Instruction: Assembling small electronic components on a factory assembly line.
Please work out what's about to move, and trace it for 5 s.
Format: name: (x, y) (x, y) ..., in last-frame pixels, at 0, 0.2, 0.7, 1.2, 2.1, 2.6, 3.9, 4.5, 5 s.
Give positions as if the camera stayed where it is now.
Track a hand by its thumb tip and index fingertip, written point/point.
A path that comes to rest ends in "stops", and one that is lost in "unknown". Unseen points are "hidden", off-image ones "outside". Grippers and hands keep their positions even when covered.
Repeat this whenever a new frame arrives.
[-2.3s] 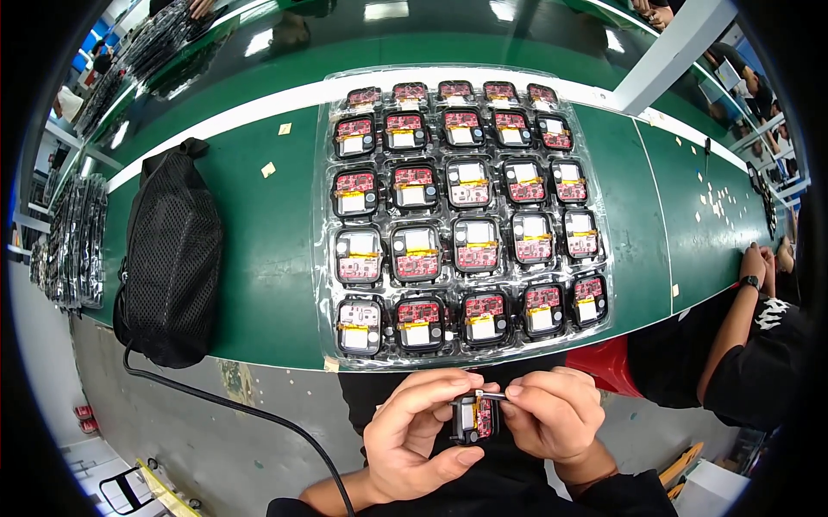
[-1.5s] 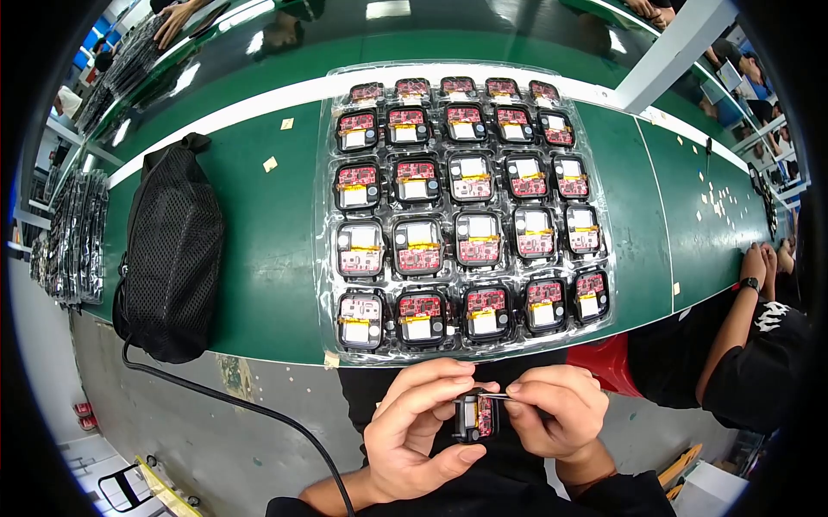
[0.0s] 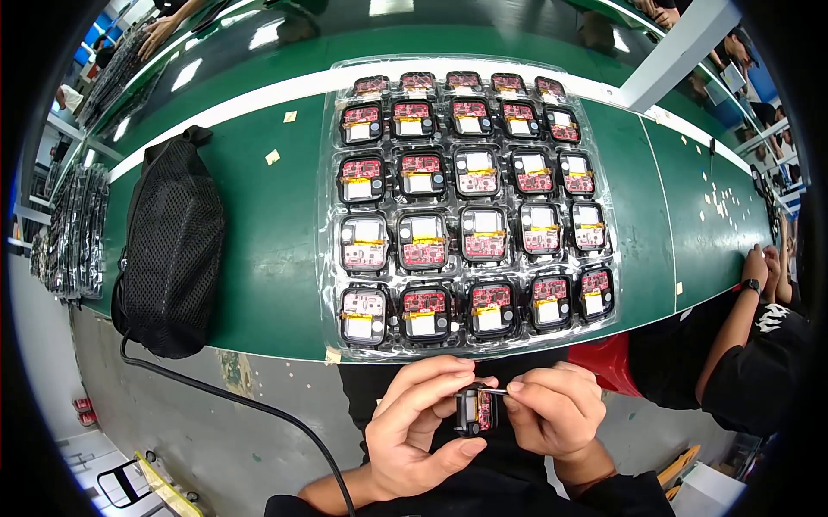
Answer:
metal tweezers: (499, 390) (496, 392) (490, 394) (644, 239) (627, 242) (627, 241) (620, 239) (655, 242) hidden
black watch case with red circuit board: (476, 410) (475, 413) (471, 415) (351, 136) (362, 86) (360, 89) (364, 87) (358, 89) (372, 86)
left hand: (486, 444)/(470, 371) (484, 445)/(466, 373) (477, 447)/(461, 375) (387, 185)/(333, 108) (386, 100)/(375, 81) (382, 100)/(370, 85) (377, 101)/(369, 88) (359, 102)/(352, 91) (373, 95)/(367, 86)
right hand: (498, 393)/(511, 384) (495, 395)/(505, 387) (497, 399)/(503, 390) (644, 251)/(648, 245) (632, 252)/(631, 245) (632, 251)/(633, 242) (627, 251)/(630, 245) (652, 251)/(659, 240) (696, 223)/(704, 223)

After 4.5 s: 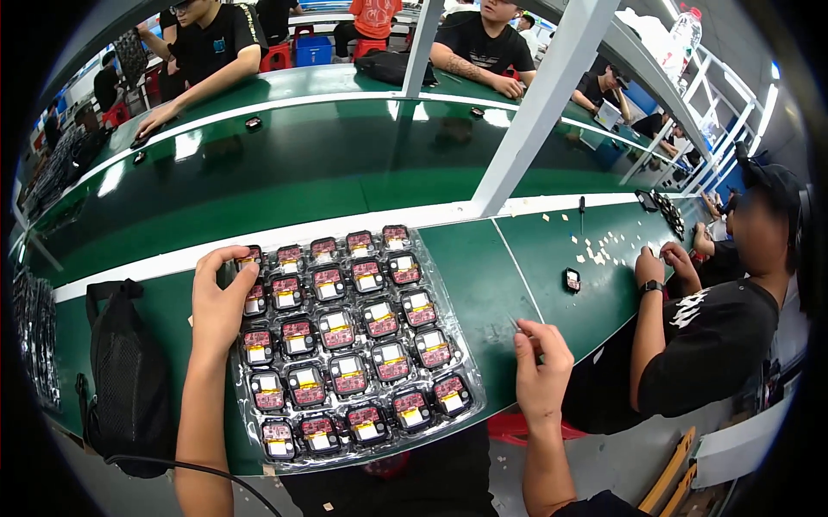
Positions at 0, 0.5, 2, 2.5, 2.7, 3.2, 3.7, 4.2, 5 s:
metal tweezers: (520, 327) hidden hidden (414, 470) (417, 464) (399, 460) stops
black watch case with red circuit board: (572, 279) (578, 282) (419, 495) (364, 491) (360, 489) (359, 482) (364, 481) stops
left hand: (251, 267)/(246, 256) (262, 260)/(257, 249) (433, 512)/(406, 446) (390, 512)/(357, 452) (386, 511)/(349, 453) (389, 504)/(353, 447) (392, 504)/(358, 450) (396, 503)/(356, 451) (396, 497)/(355, 448)
right hand: (520, 335)/(524, 324) (576, 283)/(585, 277) (427, 507)/(451, 451) (408, 484)/(415, 457) (410, 468)/(401, 446) (398, 466)/(397, 453) (402, 463)/(400, 453) stops

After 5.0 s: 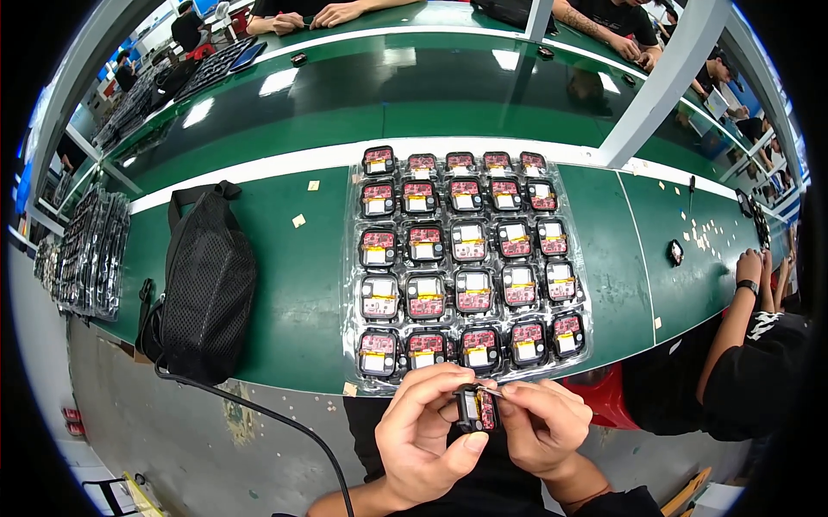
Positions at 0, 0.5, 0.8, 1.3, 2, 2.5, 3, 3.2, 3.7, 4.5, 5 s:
metal tweezers: (495, 392) (495, 391) (493, 388) (490, 385) (490, 394) (489, 393) (489, 392) (489, 393) (620, 299) (638, 262) (663, 267)
black watch case with red circuit board: (476, 408) (475, 407) (471, 403) (469, 402) (470, 408) (470, 408) (470, 407) (471, 408) (434, 324) (409, 161) (414, 160)
left hand: (488, 435)/(461, 374) (483, 432)/(465, 371) (474, 428)/(462, 368) (473, 429)/(457, 370) (477, 435)/(459, 374) (477, 434)/(459, 375) (479, 435)/(461, 375) (478, 434)/(461, 374) (448, 353)/(416, 279) (409, 172)/(408, 163) (400, 169)/(412, 159)

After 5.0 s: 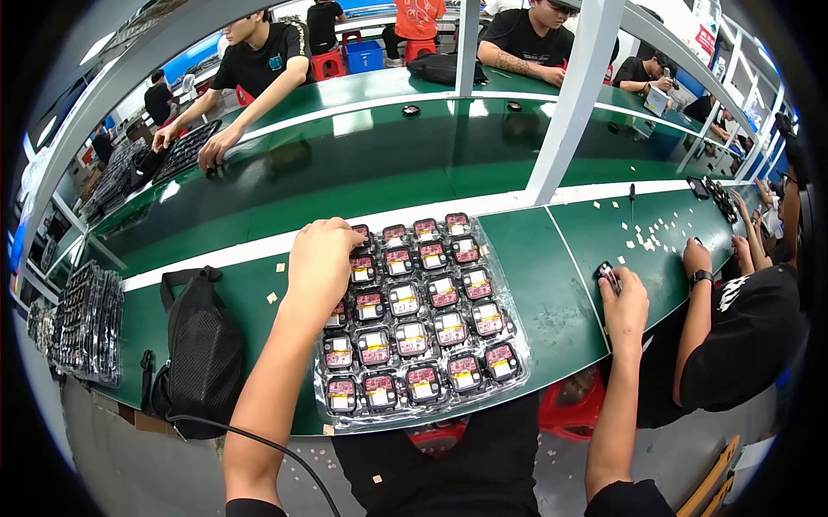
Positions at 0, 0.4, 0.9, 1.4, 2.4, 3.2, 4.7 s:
metal tweezers: (609, 279) (587, 321) (512, 421) (457, 412) (454, 409) (455, 409) (523, 354)
black watch case with red circuit board: (605, 275) (549, 311) (451, 413) (427, 420) (430, 421) (429, 419) (414, 386)
left hand: (348, 246)/(357, 236) (430, 333)/(436, 303) (439, 431)/(445, 370) (440, 454)/(413, 395) (446, 455)/(417, 398) (446, 452)/(422, 398) (429, 419)/(401, 360)
right hand: (605, 281)/(613, 275) (544, 336)/(560, 307) (459, 450)/(493, 392) (462, 418)/(463, 401) (467, 415)/(463, 402) (464, 414)/(463, 401) (519, 357)/(522, 345)

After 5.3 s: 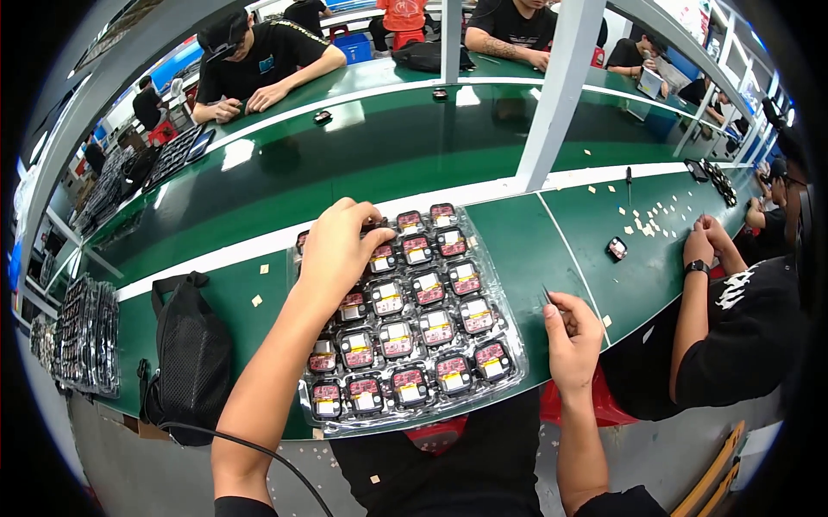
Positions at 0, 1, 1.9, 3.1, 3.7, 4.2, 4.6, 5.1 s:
metal tweezers: (550, 299) (588, 279) (579, 310) (485, 410) (440, 414) (443, 416) (437, 411) (554, 288)
black watch case with red circuit board: (617, 248) (589, 272) (571, 294) (417, 427) (413, 433) (413, 434) (411, 427) (390, 285)
left hand: (388, 233)/(375, 222) (383, 247)/(377, 233) (376, 262)/(375, 228) (425, 466)/(408, 393) (436, 467)/(405, 406) (438, 466)/(407, 405) (435, 454)/(402, 395) (416, 310)/(395, 275)
right hand: (547, 308)/(550, 298) (587, 277)/(595, 270) (565, 306)/(575, 288) (459, 432)/(475, 391) (457, 418)/(445, 406) (453, 416)/(450, 407) (458, 410)/(447, 404) (562, 294)/(558, 288)

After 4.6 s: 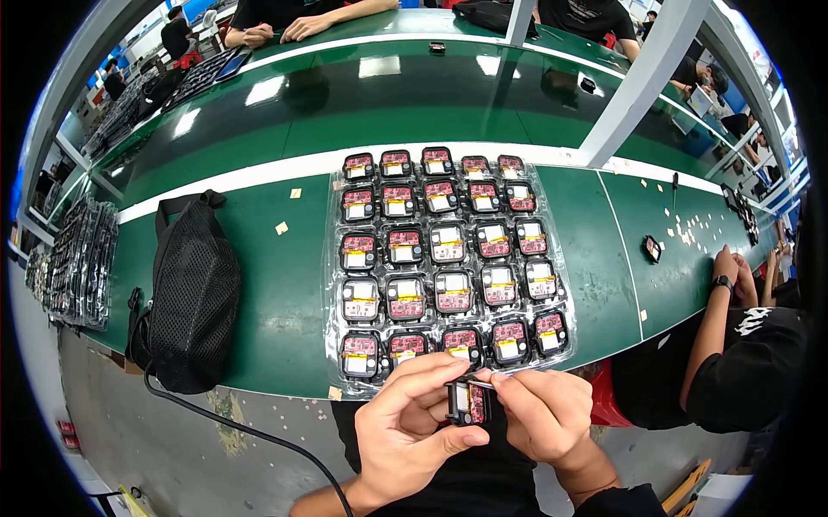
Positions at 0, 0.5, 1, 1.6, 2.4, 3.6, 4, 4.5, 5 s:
metal tweezers: (484, 384) (605, 271) (595, 276) (591, 278) (610, 264) (542, 451) (513, 422) (484, 388) (484, 386)
black watch case with red circuit board: (468, 402) (472, 228) (475, 169) (471, 178) (472, 160) stops
black watch case with red circuit board: (652, 248) (652, 248) (652, 248) (652, 248) (652, 248) (511, 440) (480, 431) (474, 402) (469, 395)
left hand: (483, 435)/(458, 363) (493, 263)/(480, 217) (487, 178)/(468, 166) (467, 176)/(467, 171) (530, 413)/(560, 384) (461, 449)/(472, 395) (470, 462)/(459, 383) (477, 444)/(442, 378) (475, 441)/(440, 372)
right hand: (505, 385)/(500, 377) (613, 278)/(608, 272) (601, 281)/(599, 273) (595, 284)/(592, 279) (616, 268)/(608, 264) (505, 468)/(521, 412) (493, 457)/(502, 401) (498, 397)/(504, 383) (489, 394)/(496, 374)

